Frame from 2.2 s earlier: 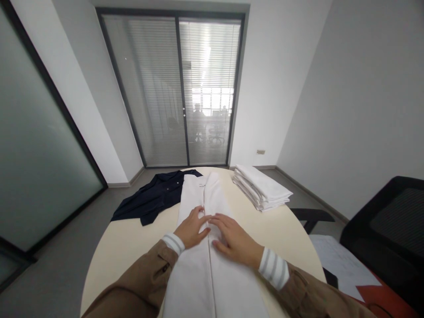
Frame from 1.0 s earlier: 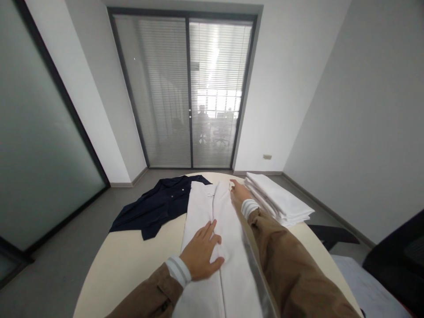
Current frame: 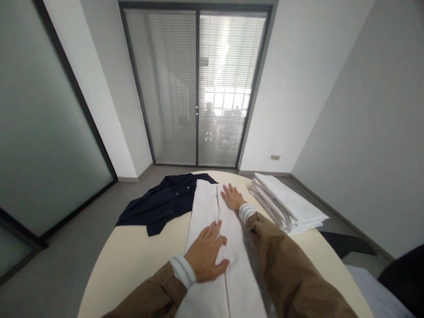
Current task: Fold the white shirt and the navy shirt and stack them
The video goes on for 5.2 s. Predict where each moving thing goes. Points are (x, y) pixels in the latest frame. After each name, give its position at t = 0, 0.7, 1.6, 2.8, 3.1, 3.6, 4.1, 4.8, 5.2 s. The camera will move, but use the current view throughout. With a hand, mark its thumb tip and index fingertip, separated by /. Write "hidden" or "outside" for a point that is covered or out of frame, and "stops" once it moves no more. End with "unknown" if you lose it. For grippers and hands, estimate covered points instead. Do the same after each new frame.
white shirt: (224, 243) (230, 257) (231, 260) (228, 256) (227, 249) (225, 240) (226, 239) (236, 278) (238, 300)
left hand: (226, 263)/(226, 247) (232, 255)/(230, 229) (218, 238)/(222, 230) (204, 210)/(205, 204) (205, 202)/(204, 194) (206, 198)/(206, 193) (206, 195)/(207, 188) (207, 229)/(205, 223) (205, 263)/(208, 239)
right hand: (223, 192)/(226, 184) (236, 239)/(233, 222) (237, 242)/(228, 225) (244, 217)/(247, 205) (240, 205)/(241, 195) (236, 195)/(235, 189) (242, 183)/(241, 180) (265, 238)/(257, 223) (273, 301)/(256, 263)

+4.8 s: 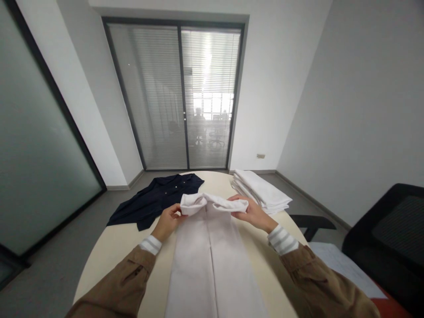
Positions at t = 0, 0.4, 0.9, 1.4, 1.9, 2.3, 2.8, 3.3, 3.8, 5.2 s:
white shirt: (211, 247) (213, 265) (215, 252) (219, 246) (219, 249) (221, 254) (221, 256) (220, 239) (221, 242) (220, 236)
left hand: (188, 214)/(187, 210) (187, 242)/(191, 224) (200, 230)/(203, 216) (194, 211)/(195, 204) (199, 220)/(195, 215) (199, 233)/(192, 213) (201, 264)/(201, 232) (198, 237)/(202, 221) (199, 237)/(200, 231) (199, 260)/(198, 261)
right hand: (231, 213)/(227, 204) (238, 260)/(228, 235) (234, 238)/(224, 219) (237, 224)/(228, 210) (236, 227)/(236, 218) (243, 238)/(238, 228) (238, 248)/(231, 236) (236, 234)/(231, 225) (238, 235)/(234, 231) (245, 262)/(239, 264)

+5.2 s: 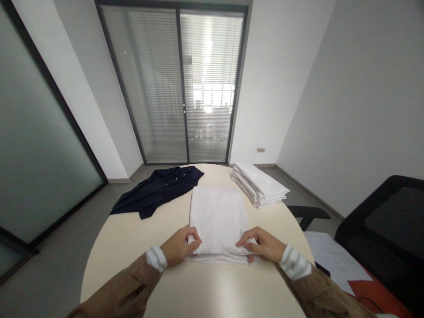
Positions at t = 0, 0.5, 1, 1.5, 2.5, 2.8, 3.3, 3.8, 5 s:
white shirt: (219, 223) (220, 229) (215, 234) (214, 238) (216, 238) (217, 238) (217, 237) (218, 234) (217, 217)
left hand: (199, 244)/(198, 245) (200, 257)/(194, 261) (185, 195)/(186, 192) (191, 196)/(193, 191) (191, 190)/(192, 188) (190, 191)/(192, 192) (192, 190)/(189, 185) (196, 188)/(195, 184) (199, 206)/(197, 188)
right hand: (243, 245)/(237, 248) (242, 206)/(242, 202) (232, 204)/(231, 197) (233, 193)/(234, 196) (234, 191)/(233, 187) (232, 196)/(233, 190) (233, 194)/(236, 187) (234, 188)/(232, 184) (231, 204)/(229, 194)

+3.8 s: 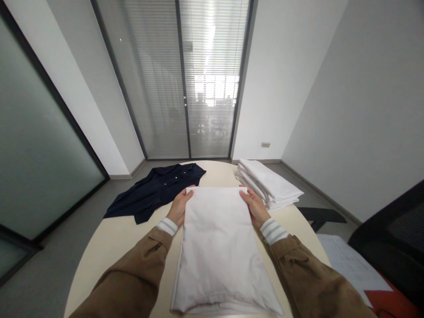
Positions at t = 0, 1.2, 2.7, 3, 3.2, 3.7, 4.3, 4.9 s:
white shirt: (220, 246) (220, 225) (219, 222) stops
left hand: (195, 191)/(194, 187) (199, 214)/(197, 191) (193, 205)/(191, 202) (191, 201)/(190, 197) (188, 195)/(192, 196) (198, 194)/(195, 184) (224, 236)/(234, 222) (218, 224)/(218, 210)
right hand: (239, 192)/(237, 187) (236, 211)/(233, 198) (240, 207)/(237, 198) (238, 211)/(235, 197) (237, 212)/(231, 203) (236, 209)/(231, 202) (237, 208)/(231, 203) (220, 214)/(217, 201)

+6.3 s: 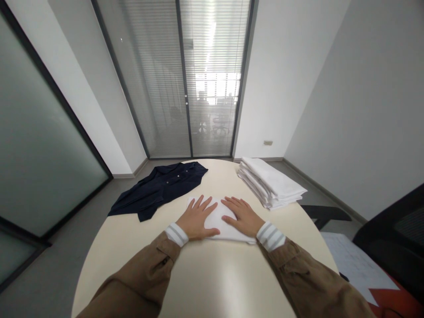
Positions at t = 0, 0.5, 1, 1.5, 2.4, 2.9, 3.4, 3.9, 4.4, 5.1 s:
white shirt: (219, 220) (220, 219) (223, 216) (224, 204) (226, 191) (279, 151) (273, 172) (270, 171) (275, 172) (275, 172)
navy shirt: (158, 189) (158, 189) (158, 189) (158, 189) (158, 189) (158, 189) (158, 189) (158, 189) (158, 192) (171, 203)
left hand: (219, 234)/(217, 204) (220, 230)/(215, 202) (216, 216)/(211, 196) (204, 199)/(198, 191) (185, 190)/(192, 193) (195, 195)/(200, 198) (196, 196)/(201, 198) (183, 198)/(182, 191) (175, 199)/(180, 198) (207, 211)/(205, 208)
right hand: (223, 217)/(222, 201) (233, 204)/(233, 198) (235, 202)/(235, 199) (244, 192)/(245, 183) (246, 195)/(244, 188) (283, 166)/(287, 162) (285, 171)/(302, 168) (255, 175)/(258, 167) (224, 204)/(219, 192) (214, 206)/(211, 202)

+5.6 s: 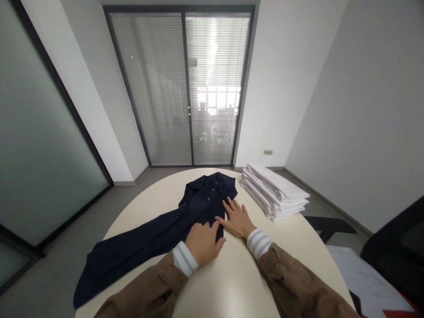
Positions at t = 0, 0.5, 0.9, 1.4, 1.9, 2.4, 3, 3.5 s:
navy shirt: (179, 224) (187, 225) (194, 224) (200, 220) (201, 224) (205, 228) (212, 234) (216, 236)
left hand: (224, 238)/(218, 222) (200, 225)/(203, 217) (187, 214)/(197, 209) (197, 214)/(196, 203) (201, 215)/(198, 206) (199, 216)/(196, 207) (207, 230)/(201, 210) (208, 232)/(203, 214)
right hand: (217, 215)/(223, 201) (211, 236)/(206, 228) (222, 226)/(217, 229) (220, 228)/(218, 222) (222, 247)/(218, 249) (234, 248)/(234, 247) (226, 250)/(220, 219) (242, 253)/(234, 213)

